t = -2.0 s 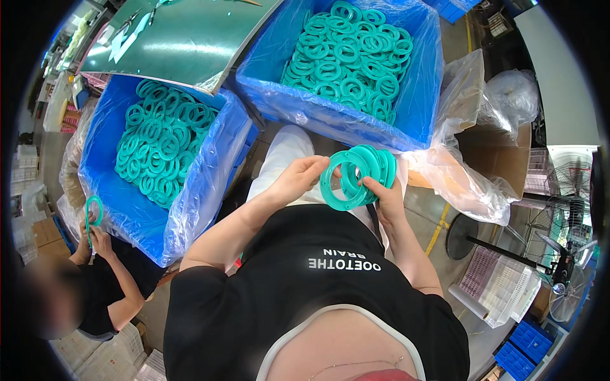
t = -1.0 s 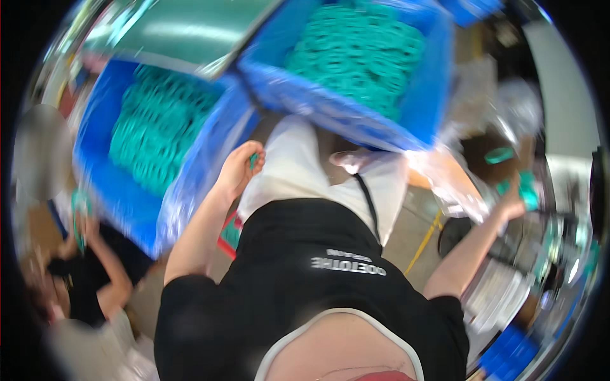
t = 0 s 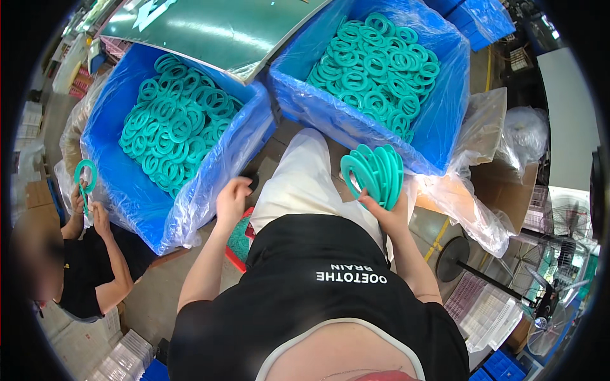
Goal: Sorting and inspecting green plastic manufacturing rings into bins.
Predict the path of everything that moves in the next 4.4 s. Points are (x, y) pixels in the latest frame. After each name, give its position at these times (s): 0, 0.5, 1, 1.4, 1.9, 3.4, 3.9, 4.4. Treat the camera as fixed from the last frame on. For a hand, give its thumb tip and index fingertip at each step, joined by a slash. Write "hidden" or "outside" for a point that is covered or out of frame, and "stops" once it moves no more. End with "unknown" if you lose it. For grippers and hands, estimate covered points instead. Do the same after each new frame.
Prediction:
stack of green plastic rings: (374, 175) (375, 192) (395, 185) (390, 185) (387, 191) (390, 196) (402, 195) (492, 192)
green plastic ring: hidden (351, 197) (357, 171) (364, 181) (354, 203) hidden hidden hidden
left hand: (245, 190)/(250, 186) (344, 178)/(355, 188) (329, 165)/(344, 164) (357, 186)/(363, 186) (349, 189)/(352, 187) (360, 179)/(362, 195) (362, 176)/(356, 179) (355, 181)/(364, 185)
right hand: (366, 197)/(369, 186) (354, 221)/(371, 194) (392, 190)/(393, 182) (383, 194)/(389, 179) (377, 207)/(385, 185) (384, 207)/(387, 194) (397, 211)/(402, 192) (489, 198)/(492, 194)

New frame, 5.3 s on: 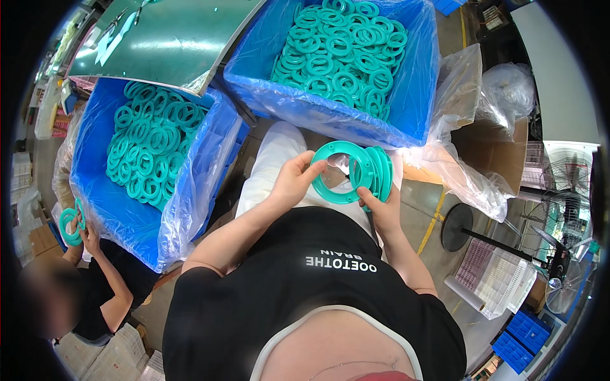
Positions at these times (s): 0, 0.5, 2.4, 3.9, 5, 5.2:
stack of green plastic rings: (375, 174) (447, 158) (404, 169) (368, 180) (425, 160) (376, 174)
green plastic ring: (341, 172) (485, 127) hidden hidden hidden hidden
green plastic ring: hidden hidden hidden hidden (341, 160) (342, 146)
left hand: (323, 164)/(324, 167) (312, 148)/(309, 165) (325, 156)/(331, 162) (332, 165)/(331, 163) (318, 154)/(326, 167) (325, 157)/(332, 167)
right hand: (362, 188)/(365, 177) (463, 167)/(451, 156) (436, 172)/(416, 172) (367, 187)/(362, 186) (396, 173)/(399, 164) (376, 173)/(367, 167)

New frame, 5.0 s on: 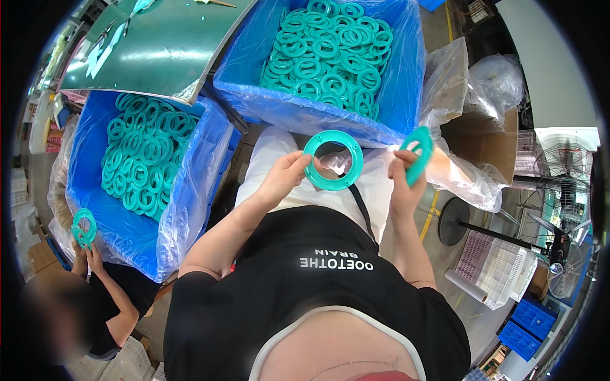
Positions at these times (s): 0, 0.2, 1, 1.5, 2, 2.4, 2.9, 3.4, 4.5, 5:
stack of green plastic rings: (416, 155) (368, 172) (375, 168) (440, 162) (351, 175) (395, 155) (367, 172) (377, 173) (366, 172) (365, 176)
green plastic ring: (333, 160) (333, 147) (340, 160) (483, 137) hidden hidden hidden hidden hidden hidden
left hand: (310, 156)/(318, 168) (316, 158)/(325, 168) (322, 168)/(329, 169) (321, 176)/(332, 180) (335, 172)/(338, 180) (320, 164)/(328, 174) (319, 167)/(323, 176) (315, 161)/(314, 163) (329, 176)/(336, 172) (329, 179)/(336, 176)
right hand: (388, 170)/(390, 160) (368, 171)/(359, 165) (358, 179)/(361, 175) (450, 165)/(438, 154) (331, 204)/(342, 183) (380, 161)/(377, 162) (360, 178)/(358, 182) (375, 179)/(374, 180) (364, 170)/(360, 169) (358, 180)/(358, 178)

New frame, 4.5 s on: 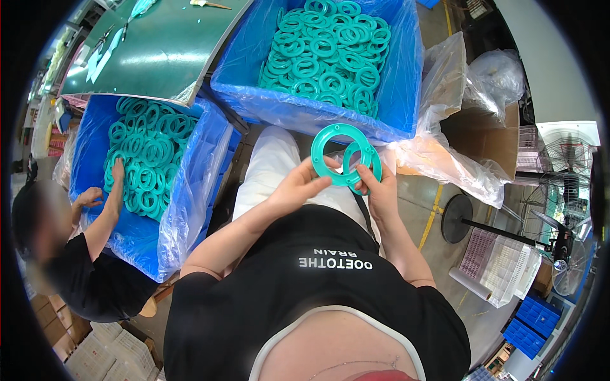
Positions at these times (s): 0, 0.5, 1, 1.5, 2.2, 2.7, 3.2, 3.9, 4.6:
stack of green plastic rings: (363, 169) (363, 173) (394, 157) (344, 189) (477, 138) hidden hidden hidden hidden
stack of green plastic rings: hidden hidden hidden hidden hidden hidden hidden (347, 35) (364, 39)
green plastic ring: (341, 154) (339, 158) (472, 131) hidden hidden hidden hidden hidden hidden
left hand: (326, 173)/(333, 169) (326, 176)/(333, 173) (322, 180)/(330, 187) (330, 167)/(337, 177) (275, 149)/(282, 153) (231, 240)/(234, 241) (201, 151)/(207, 141) (224, 36)/(218, 20) unknown
right hand: (361, 166)/(358, 166) (355, 177)/(356, 175) (429, 157)/(409, 153) (369, 165)/(353, 185) (482, 153)/(465, 137) (427, 114)/(418, 107) (368, 93)/(359, 94) (340, 47)/(339, 44) (360, 49)/(361, 40)

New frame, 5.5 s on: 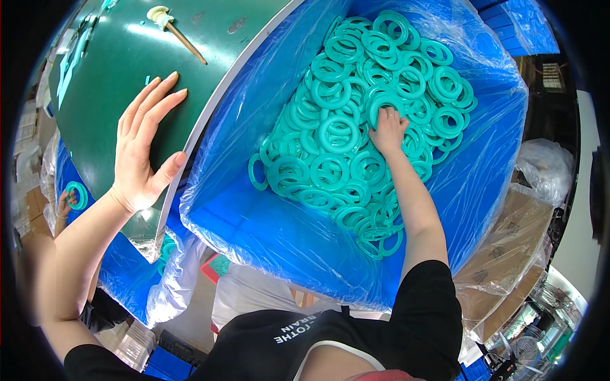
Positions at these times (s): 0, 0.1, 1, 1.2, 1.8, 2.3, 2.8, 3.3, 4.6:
stack of green plastic rings: (385, 108) (384, 107) (345, 118) (358, 129) (379, 153) (406, 236) (325, 351) (304, 353) (340, 345)
right hand: (373, 130)/(380, 113) (373, 127)/(380, 112) (348, 135)/(347, 125) (348, 150)/(351, 134) (359, 169)/(379, 156) (409, 261)/(421, 233) (332, 372)/(336, 340) (321, 365)/(311, 347) (325, 354)/(333, 339)

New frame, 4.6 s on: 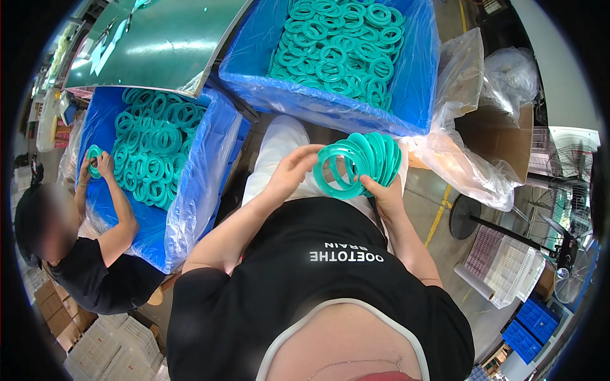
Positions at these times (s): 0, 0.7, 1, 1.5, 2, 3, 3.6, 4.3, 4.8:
stack of green plastic rings: (372, 162) (367, 169) (369, 171) (497, 171) (388, 161) (525, 169) (368, 174) (384, 174) (456, 154)
green plastic ring: (341, 170) (337, 187) (339, 182) (494, 131) hidden hidden hidden hidden hidden
green plastic ring: hidden hidden hidden hidden (362, 170) (508, 129) hidden hidden hidden
green plastic ring: hidden hidden hidden hidden hidden hidden hidden (359, 174) (492, 130)
left hand: (318, 159)/(322, 159) (328, 170)/(328, 171) (324, 158)/(321, 156) (323, 153)/(328, 159) (339, 164)/(352, 175) (331, 170)/(336, 179) (339, 151)/(336, 170) (337, 162)/(336, 168) (330, 145)/(335, 157)
right hand: (362, 177)/(364, 166) (361, 186)/(362, 172) (367, 184)/(367, 167) (495, 164)/(493, 163) (389, 174)/(387, 159) (510, 152)/(514, 153) (363, 207)/(359, 184) (380, 187)/(380, 168) (470, 164)/(458, 152)

